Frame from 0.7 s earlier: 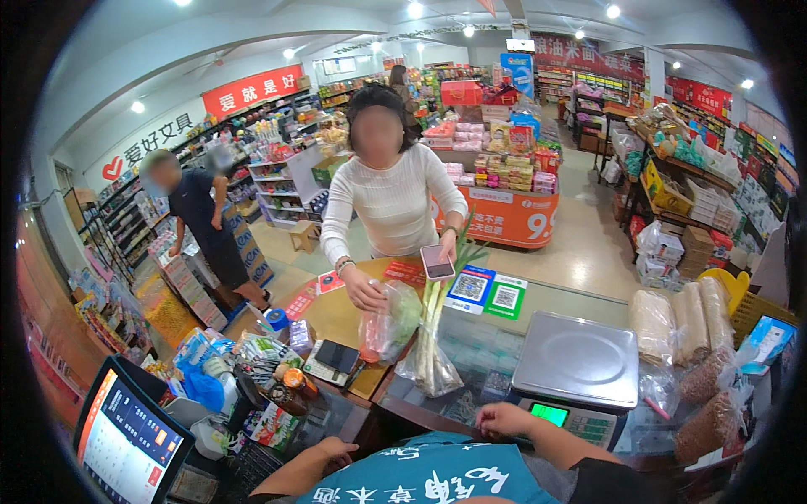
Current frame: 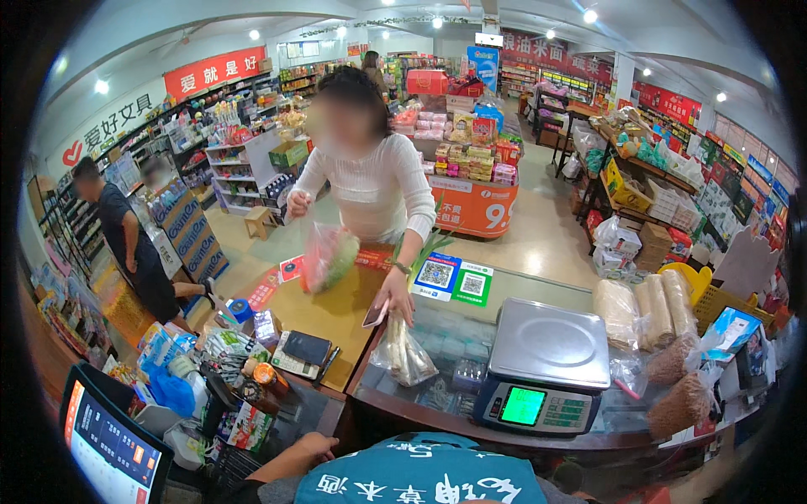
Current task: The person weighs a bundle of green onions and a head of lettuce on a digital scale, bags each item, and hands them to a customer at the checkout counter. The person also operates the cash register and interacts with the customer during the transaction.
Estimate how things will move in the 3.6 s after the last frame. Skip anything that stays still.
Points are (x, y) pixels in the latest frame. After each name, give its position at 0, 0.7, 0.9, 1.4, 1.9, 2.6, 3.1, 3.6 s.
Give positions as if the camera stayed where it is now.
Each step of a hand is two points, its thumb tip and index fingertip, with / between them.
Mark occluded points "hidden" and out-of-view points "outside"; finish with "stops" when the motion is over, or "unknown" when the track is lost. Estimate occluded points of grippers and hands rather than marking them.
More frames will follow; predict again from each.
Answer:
left hand: (339, 443)/(334, 449) (339, 440)/(333, 458) (339, 438)/(330, 455) (339, 439)/(328, 453) (345, 437)/(340, 455) (346, 438)/(340, 453) outside outside
right hand: (542, 477)/(543, 473) (501, 420)/(488, 418) (536, 335)/(510, 330) (530, 326)/(514, 321) (537, 321)/(521, 316) (533, 310)/(515, 305) (532, 308)/(511, 304) (535, 303)/(511, 301)

